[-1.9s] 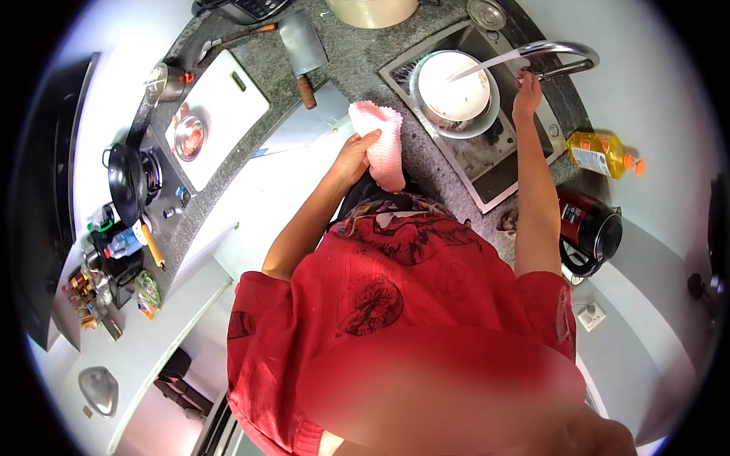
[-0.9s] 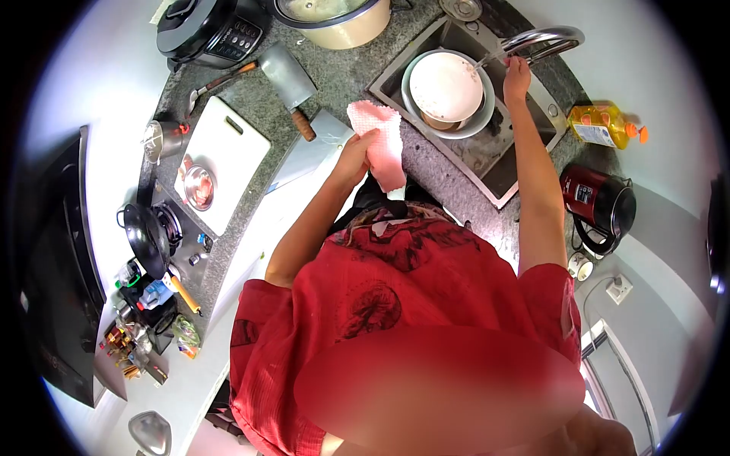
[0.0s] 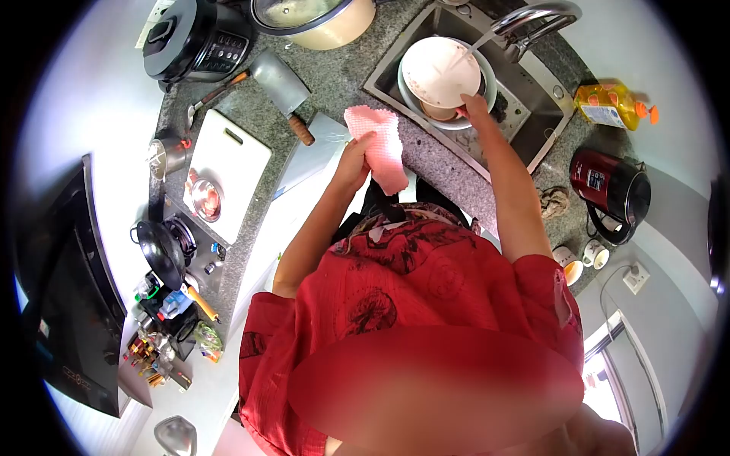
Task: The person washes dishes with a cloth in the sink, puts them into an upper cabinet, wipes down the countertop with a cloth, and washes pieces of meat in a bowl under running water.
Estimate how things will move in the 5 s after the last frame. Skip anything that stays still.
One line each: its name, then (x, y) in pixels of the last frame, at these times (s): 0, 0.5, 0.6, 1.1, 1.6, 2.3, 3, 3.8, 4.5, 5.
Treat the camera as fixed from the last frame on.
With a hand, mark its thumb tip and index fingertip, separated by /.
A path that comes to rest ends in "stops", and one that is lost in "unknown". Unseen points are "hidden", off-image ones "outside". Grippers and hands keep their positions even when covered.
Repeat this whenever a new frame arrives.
pink dishcloth: (380, 146) (407, 134) (431, 126) (430, 76) (447, 68) (458, 97) (427, 118) (457, 92) (448, 93) (448, 93)
white plate: (440, 72) (440, 72) (440, 72) (452, 68) (443, 91) (437, 89) (459, 75) (466, 65) (331, 120) (228, 147)
striped small bowl: (440, 111) (448, 106) (467, 111) (453, 107) hidden hidden (447, 97) hidden hidden hidden
left hand: (373, 135)/(384, 130) (411, 123)/(421, 115) (439, 126)/(444, 118) (433, 57)/(429, 46) (446, 78)/(445, 63) (461, 114)/(465, 116) (427, 108)/(428, 100) (445, 81)/(458, 93) (320, 162)/(330, 148) (243, 166)/(250, 157)
right hand: (461, 95)/(460, 96) (468, 95)/(470, 92) (489, 101)/(490, 98) (473, 84)/(471, 84) (464, 101)/(461, 91) (476, 94)/(470, 94) (470, 103)/(466, 94) (464, 91)/(454, 85) (369, 126)/(369, 116) (426, 101)/(424, 95)

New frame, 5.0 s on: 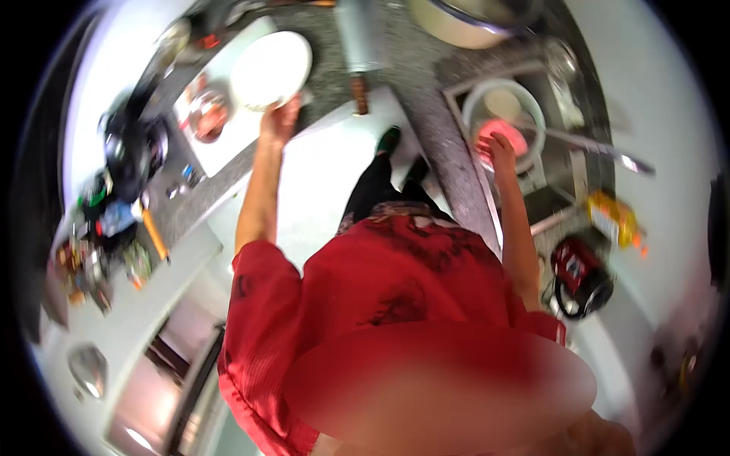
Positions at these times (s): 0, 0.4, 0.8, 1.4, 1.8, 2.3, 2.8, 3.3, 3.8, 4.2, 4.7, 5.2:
pink dishcloth: (503, 139) (503, 139) (503, 139) (509, 147) (501, 126) (506, 137) (500, 131) (475, 132) (479, 138) stops
striped small bowl: hidden (488, 144) (491, 145) (536, 154) (526, 161) (511, 116) (520, 144) (520, 124) (521, 140) (511, 138) (506, 121) (430, 60)
left hand: (279, 100)/(288, 94) (287, 97)/(309, 103) (473, 144)/(478, 141) (515, 158)/(513, 147) (524, 156)/(527, 151) (513, 151)/(517, 141) (541, 123)/(538, 127) (495, 119)/(487, 107) (509, 139)/(502, 121) (495, 137)/(500, 122) (499, 125)/(497, 96) (417, 71)/(419, 69)
right hand: (491, 140)/(489, 133) (504, 155)/(504, 156) (499, 149)/(505, 150) (532, 150)/(548, 146) (539, 148)/(532, 142) (506, 123)/(503, 119) (514, 143)/(510, 135) (516, 133)/(509, 129) (508, 146)/(503, 140) (507, 154)/(512, 146) (495, 168)/(496, 159) (499, 146)/(502, 143)

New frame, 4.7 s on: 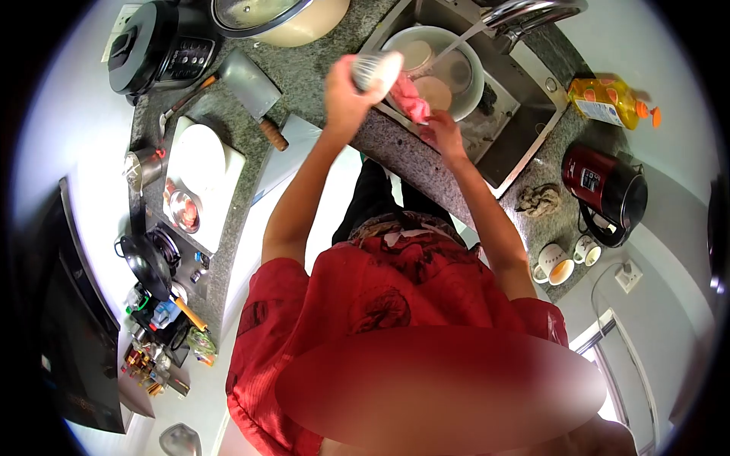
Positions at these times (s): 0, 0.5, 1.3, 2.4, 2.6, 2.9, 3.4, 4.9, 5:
pink dishcloth: (409, 98) (409, 98) (419, 102) (409, 81) (409, 78) (404, 78) (395, 82) (420, 91) (416, 97)
striped small bowl: (378, 74) (300, 69) stops
left hand: (379, 83)/(356, 58) (297, 86)/(302, 82) (411, 98)/(411, 92) (411, 77)/(407, 72) (412, 75)/(415, 69) (408, 71)/(406, 69) (396, 76)/(390, 76) (416, 110)/(412, 97) (422, 109)/(417, 96)
right hand: (430, 122)/(430, 112) (442, 96)/(445, 91) (504, 34)/(502, 32) (505, 43)/(503, 36) (506, 46)/(504, 38) (485, 83)/(492, 78) (436, 101)/(436, 104) (433, 93)/(428, 87) (425, 92)/(418, 85)

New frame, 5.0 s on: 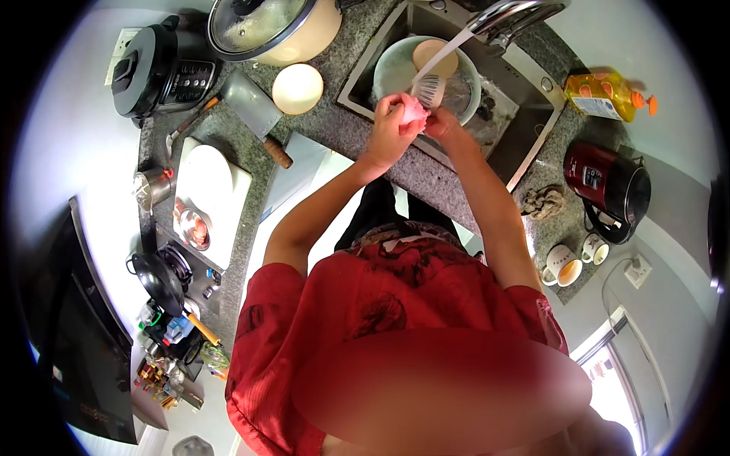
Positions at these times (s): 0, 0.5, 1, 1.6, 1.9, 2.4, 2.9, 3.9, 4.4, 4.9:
pink dishcloth: (412, 109) (414, 103) (399, 111) (393, 95) (393, 95) (413, 94) (446, 112) (447, 108) (425, 95) (424, 104)
striped small bowl: (429, 91) (426, 96) (412, 86) (293, 92) (297, 90) (297, 90) (297, 90) (297, 90) (297, 90) hidden
striped small bowl: (435, 57) (435, 57) (435, 57) (435, 57) (435, 57) (440, 64) (453, 107) (448, 98) (392, 107) (296, 88)
left hand: (418, 120)/(412, 108) (423, 69)/(426, 74) (390, 88)/(383, 77) (350, 128)/(358, 123) (362, 116)/(369, 113) (401, 102)/(399, 86) (450, 108)/(454, 101) (460, 92)/(457, 83) (405, 86)/(426, 89) (422, 97)/(433, 103)
right hand: (423, 102)/(415, 96) (421, 110)/(413, 107) (412, 97)/(398, 95) (313, 94)/(321, 84) (320, 91)/(328, 87) (439, 73)/(433, 75) (457, 85)/(447, 94) (435, 113)/(424, 112) (402, 119)/(394, 126) (318, 89)/(326, 78)

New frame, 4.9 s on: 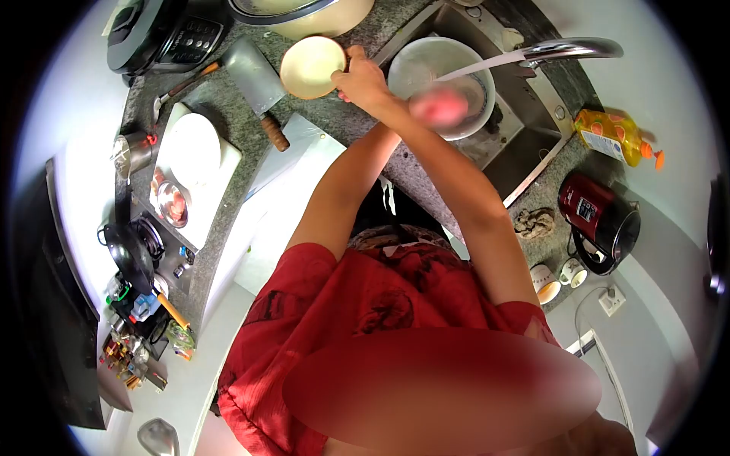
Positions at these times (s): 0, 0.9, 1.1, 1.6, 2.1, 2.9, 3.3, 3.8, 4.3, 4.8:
pink dishcloth: (440, 108) (442, 129) (432, 117) (462, 109) (453, 100) (448, 112) (439, 107) (430, 102) (431, 100) (433, 107)
white small bowl: hidden (434, 97) (448, 87) (461, 113) (458, 108) (452, 111) (419, 88) (315, 68) stops
striped small bowl: hidden hidden hidden (461, 77) (461, 77) (461, 77) (461, 77) (461, 77) (446, 91) (450, 99)
left hand: (438, 101)/(448, 109) (436, 126)/(425, 124) (441, 111)/(431, 118) (447, 122)/(452, 119) (445, 115)/(461, 104) (463, 91)/(458, 93) (429, 78)/(439, 83) (421, 91)/(425, 93) (425, 95)/(422, 94) (434, 102)/(434, 107)
right hand: (338, 73)/(348, 62) (450, 94)/(451, 80) (467, 92)/(467, 70) (464, 91)/(453, 91) (468, 92)/(465, 90) (446, 124)/(443, 125) (417, 103)/(414, 113) (339, 72)/(349, 59) (466, 100)/(471, 96) (455, 93)/(463, 94)

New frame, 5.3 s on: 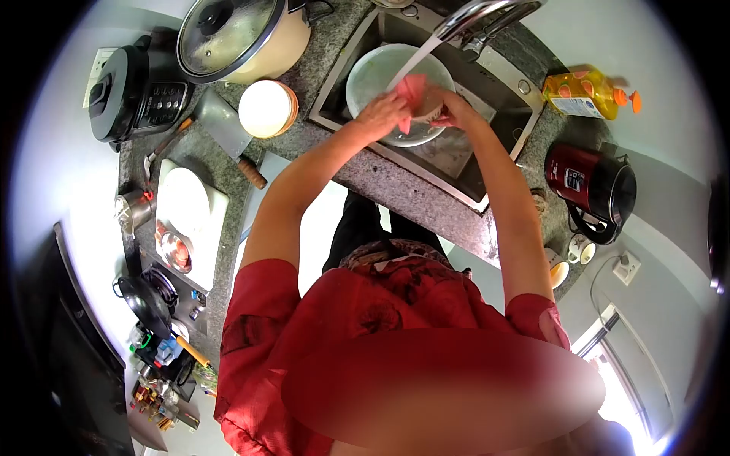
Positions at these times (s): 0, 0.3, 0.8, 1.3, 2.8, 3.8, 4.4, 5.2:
pink dishcloth: (408, 98) (403, 113) (415, 111) (389, 107) hidden (399, 120) (416, 124) (443, 131)
striped small bowl: (425, 104) (422, 112) (424, 100) (415, 90) (354, 121) (264, 109) stops
small steel dish: hidden hidden hidden hidden hidden (415, 113) (407, 108) (434, 103)
left hand: (401, 121)/(403, 115) (409, 126)/(412, 123) (421, 127)/(426, 118) (399, 114)/(401, 108) (392, 107)/(398, 111) (395, 111)/(385, 105) (411, 108)/(415, 109) (446, 140)/(445, 128)
right hand: (429, 90)/(425, 100) (428, 102)/(424, 104) (431, 93)/(425, 94) (421, 83)/(423, 82) (365, 122)/(358, 118) (411, 101)/(416, 89) (416, 101)/(424, 94) (427, 122)/(419, 119)

